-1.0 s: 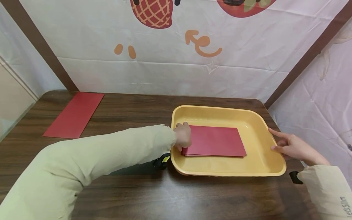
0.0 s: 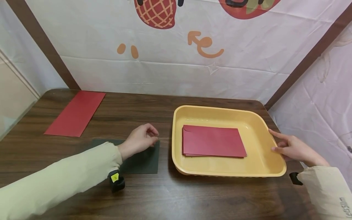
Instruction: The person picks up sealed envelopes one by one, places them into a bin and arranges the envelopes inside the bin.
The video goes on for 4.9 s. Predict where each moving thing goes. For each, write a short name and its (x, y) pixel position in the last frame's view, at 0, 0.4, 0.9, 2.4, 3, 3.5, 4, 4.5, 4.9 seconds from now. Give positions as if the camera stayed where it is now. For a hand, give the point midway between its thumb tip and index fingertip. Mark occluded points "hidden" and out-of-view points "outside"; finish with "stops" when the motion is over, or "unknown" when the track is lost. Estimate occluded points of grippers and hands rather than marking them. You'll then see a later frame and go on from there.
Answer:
red envelope: (76, 113) (76, 113) (76, 113) (103, 115) (112, 115) (113, 115) (114, 116) (115, 118) (117, 121)
dark green envelope with gold emblem: (125, 158) (125, 158) (125, 158) (125, 158) (125, 158) (125, 158) (125, 158) (130, 156) (137, 154)
left hand: (150, 136) (130, 139) (106, 133) (118, 123) (116, 121) (109, 120) (110, 124) (121, 123) (126, 120)

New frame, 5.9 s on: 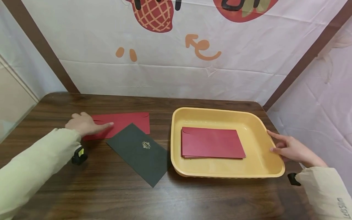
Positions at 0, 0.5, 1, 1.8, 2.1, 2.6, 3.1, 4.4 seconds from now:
red envelope: (117, 125) (117, 125) (126, 122) (136, 112) (132, 106) (135, 110) (138, 109) (176, 128)
left hand: (92, 122) (90, 127) (99, 128) (101, 114) (97, 109) (101, 114) (104, 115) (139, 125)

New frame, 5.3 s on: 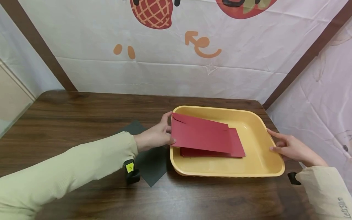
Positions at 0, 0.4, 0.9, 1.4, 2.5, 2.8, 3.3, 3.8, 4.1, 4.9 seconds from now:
red envelope: (201, 134) (209, 135) (211, 138) (212, 141) stops
dark green envelope with gold emblem: (144, 155) (144, 155) (144, 155) (144, 155) (144, 155) (144, 155) (141, 152) (137, 152) (133, 152) (131, 147)
left hand: (167, 126) (176, 127) (180, 132) (178, 135) (169, 124) (149, 129) (138, 150) (131, 153) (129, 152) (127, 149)

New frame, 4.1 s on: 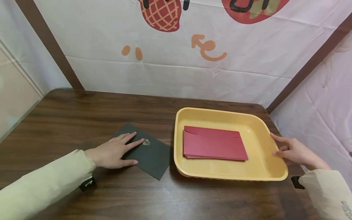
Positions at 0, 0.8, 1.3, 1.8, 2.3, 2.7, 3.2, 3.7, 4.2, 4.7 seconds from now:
dark green envelope with gold emblem: (139, 150) (137, 146) (137, 145) (138, 145) (138, 145) (138, 145) (138, 144) (136, 134) (133, 122) (140, 117)
left hand: (134, 151) (133, 148) (128, 139) (111, 143) (110, 144) (109, 141) (103, 137) (97, 125) (94, 118) (99, 114)

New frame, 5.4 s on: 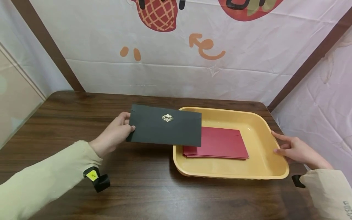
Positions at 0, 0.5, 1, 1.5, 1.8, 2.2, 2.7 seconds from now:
dark green envelope with gold emblem: (165, 126) (185, 132) (203, 135) (213, 136) (213, 136) (214, 141) (214, 142)
left hand: (128, 122) (150, 126) (167, 129) (182, 131) (182, 132) (179, 129) (181, 132)

